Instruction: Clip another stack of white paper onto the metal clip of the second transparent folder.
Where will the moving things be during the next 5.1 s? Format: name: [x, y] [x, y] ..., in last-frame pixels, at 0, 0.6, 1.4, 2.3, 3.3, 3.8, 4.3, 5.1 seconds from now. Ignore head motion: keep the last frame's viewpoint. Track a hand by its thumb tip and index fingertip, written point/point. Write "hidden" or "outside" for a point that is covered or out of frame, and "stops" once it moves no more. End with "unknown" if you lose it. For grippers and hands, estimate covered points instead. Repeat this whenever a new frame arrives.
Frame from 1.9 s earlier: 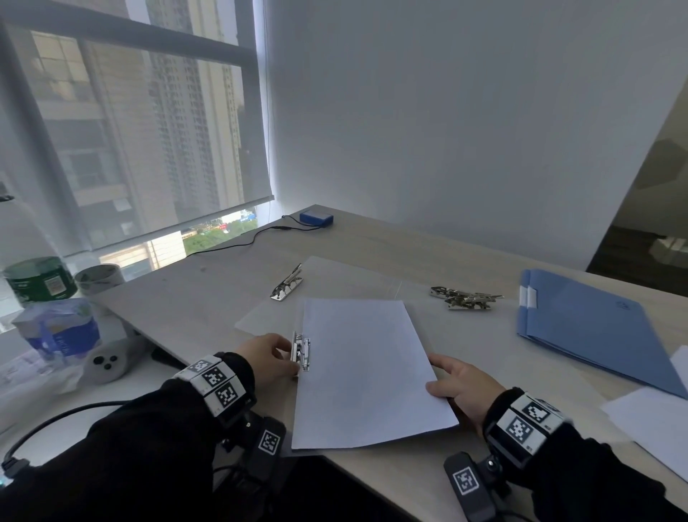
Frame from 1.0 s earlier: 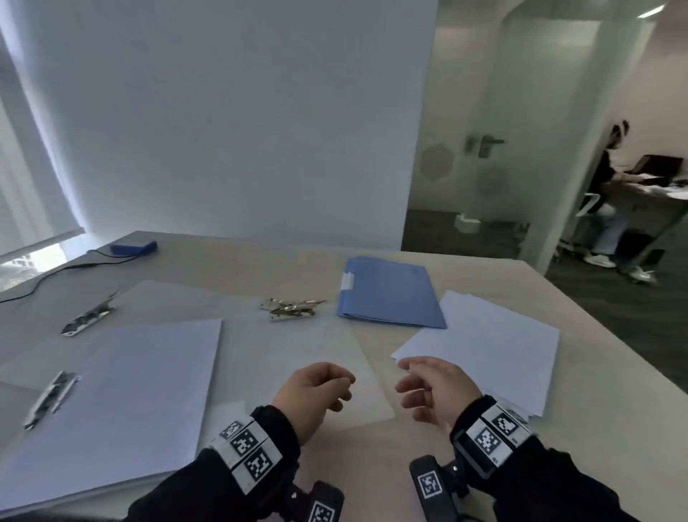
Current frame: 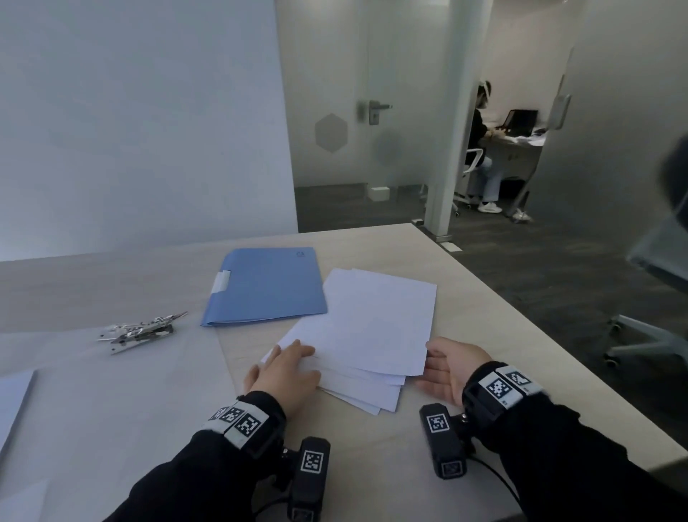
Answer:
white paper stack: [374, 323] [371, 321] [373, 324] [324, 298] [304, 326] [216, 373] [90, 467] [129, 450]
left hand: [312, 371]/[315, 346] [316, 372]/[316, 344] [310, 372]/[317, 345] [263, 313]/[267, 306] [218, 362]/[235, 359] [48, 426]/[82, 426] outside outside
right hand: [424, 348]/[416, 353] [410, 345]/[414, 355] [417, 352]/[421, 362] [389, 361]/[382, 368] [344, 342]/[338, 338] [249, 371]/[244, 368] [162, 404]/[151, 419] [191, 365]/[197, 364]

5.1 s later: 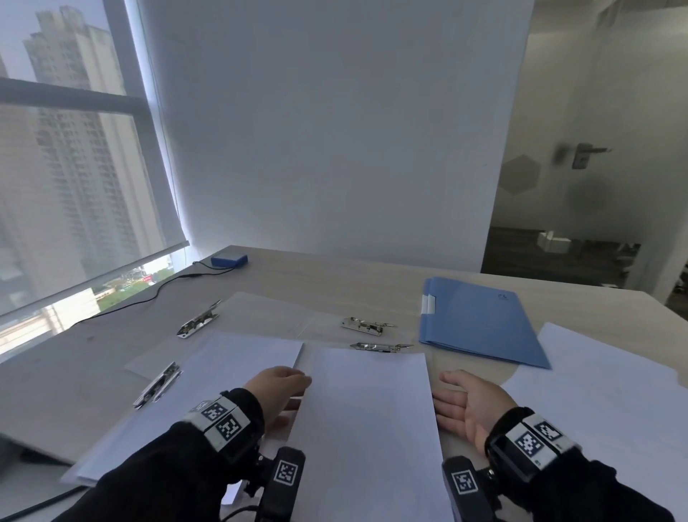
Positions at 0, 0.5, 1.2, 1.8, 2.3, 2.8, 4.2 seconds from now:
transparent clip folder: [288, 414] [288, 414] [288, 414] [288, 414] [288, 414] [286, 421] [454, 340]
white paper stack: [204, 382] [204, 382] [204, 382] [204, 382] [204, 382] [204, 382] [381, 271]
white paper stack: [368, 425] [365, 429] [368, 430] [368, 430] [368, 430] [369, 420] [494, 362]
left hand: [308, 381]/[309, 381] [309, 389]/[307, 388] [305, 387]/[304, 383] [306, 388]/[305, 382] [309, 389]/[305, 384] [310, 390]/[305, 387] [411, 347]/[422, 338]
right hand: [442, 376]/[436, 375] [426, 348]/[421, 352] [369, 337]/[358, 339] [367, 357]/[351, 335] [462, 377]/[450, 374] [454, 406]/[443, 406] [584, 408]/[570, 386]

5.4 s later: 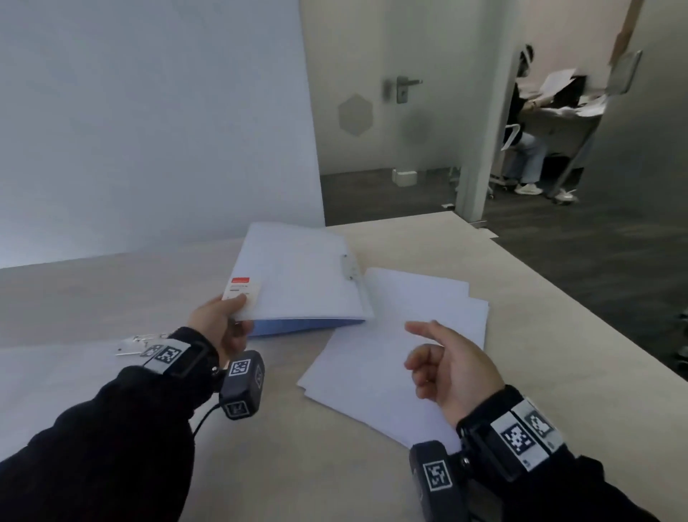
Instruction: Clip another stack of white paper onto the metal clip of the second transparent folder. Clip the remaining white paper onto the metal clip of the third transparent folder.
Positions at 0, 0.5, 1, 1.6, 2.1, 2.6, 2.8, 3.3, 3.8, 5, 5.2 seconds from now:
transparent clip folder: [299, 274] [279, 282] stops
white paper stack: [382, 350] [382, 350] [382, 350] [427, 356] [429, 362] [432, 361] [432, 362] [433, 361] [422, 356] [420, 377] [431, 383]
left hand: [246, 301]/[249, 297] [221, 318]/[216, 313] [349, 369]/[329, 340] [361, 379]/[349, 341] [362, 377]/[350, 341] [361, 378]/[351, 342] [361, 378]/[351, 343] [362, 378]/[351, 344] [360, 379]/[351, 344] [356, 393]/[351, 359] [355, 407]/[349, 366]
right hand: [427, 322]/[405, 327] [454, 331]/[439, 327] [518, 340]/[506, 327] [505, 320]/[490, 317] [512, 320]/[505, 310] [519, 316]/[497, 308] [519, 313]/[495, 305] [512, 311]/[495, 294] [514, 310]/[501, 314] [472, 364]/[467, 368] [495, 372]/[490, 369]

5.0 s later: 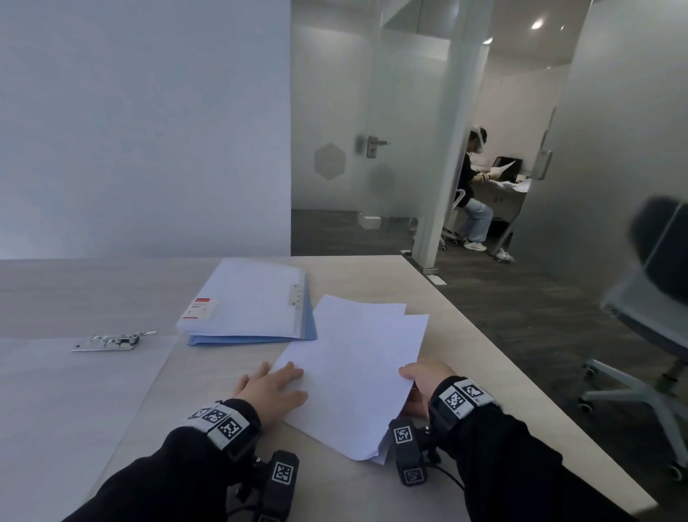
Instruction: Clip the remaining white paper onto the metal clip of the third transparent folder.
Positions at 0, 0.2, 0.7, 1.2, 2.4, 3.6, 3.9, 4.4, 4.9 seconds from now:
transparent clip folder: [65, 409] [65, 409] [65, 409] [65, 409] outside [27, 453] outside stops
white paper stack: [355, 375] [362, 376] [368, 337] [334, 347] [171, 327] outside outside outside outside
left hand: [304, 392]/[303, 367] [302, 400]/[300, 371] [273, 336]/[266, 308] [247, 364]/[267, 364] [27, 517]/[41, 464] outside outside outside outside
right hand: [398, 374]/[395, 378] [414, 380]/[410, 377] [424, 347]/[414, 347] [383, 379]/[371, 367] [232, 381]/[218, 383] outside outside outside outside

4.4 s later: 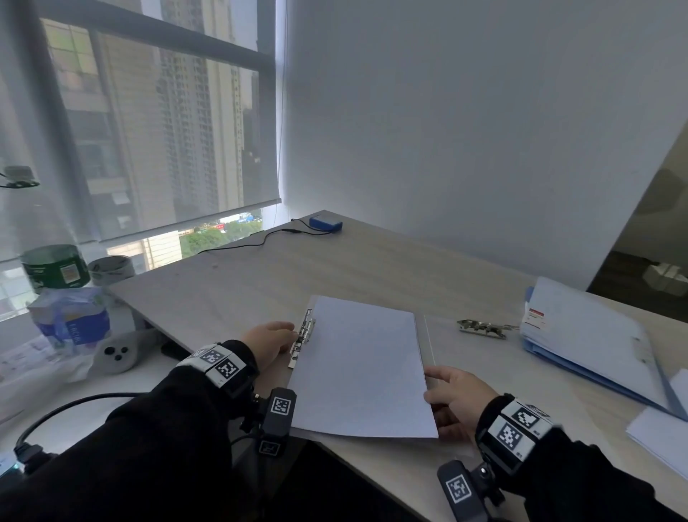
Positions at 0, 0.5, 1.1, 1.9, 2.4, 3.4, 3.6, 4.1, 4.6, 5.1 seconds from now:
white paper stack: [663, 434] [663, 434] [663, 434] [663, 434] [663, 434] [663, 434] [663, 434] outside outside outside
left hand: [295, 337]/[296, 328] [296, 336]/[299, 330] [302, 299]/[304, 296] [292, 351]/[291, 351] [295, 358]/[289, 347] [641, 449]/[647, 453] [673, 440]/[658, 424] outside/[669, 436] outside outside
right hand: [428, 400]/[412, 374] [426, 394]/[414, 373] [425, 385]/[414, 372] [425, 379]/[419, 371] [425, 378]/[420, 370] outside outside outside unknown

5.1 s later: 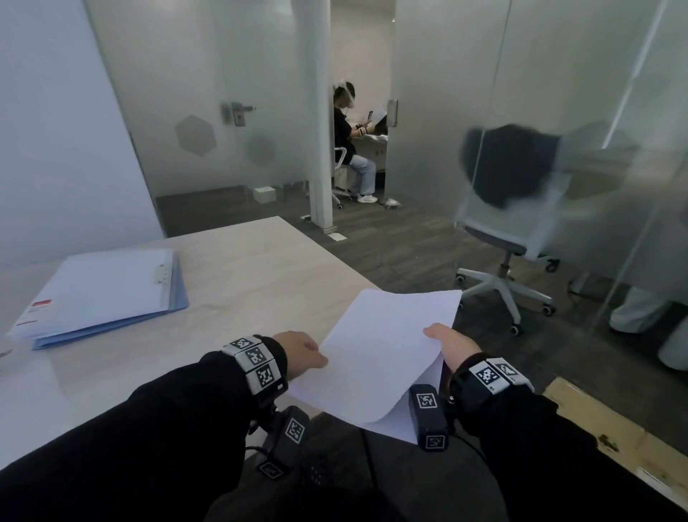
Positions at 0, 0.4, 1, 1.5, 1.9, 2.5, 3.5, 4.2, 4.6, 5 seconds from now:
white paper stack: [378, 355] [339, 319] [244, 284] [254, 283] [178, 342] outside outside outside outside outside
left hand: [324, 356]/[313, 350] [281, 322]/[268, 304] [159, 320]/[165, 297] [169, 326]/[179, 315] [54, 380]/[73, 368] outside outside outside outside outside
right hand: [419, 337]/[417, 347] [372, 306]/[361, 296] [271, 293]/[261, 288] [272, 302]/[261, 296] [197, 323]/[183, 323] [23, 432]/[16, 431] outside outside/[11, 427] outside/[2, 378] outside

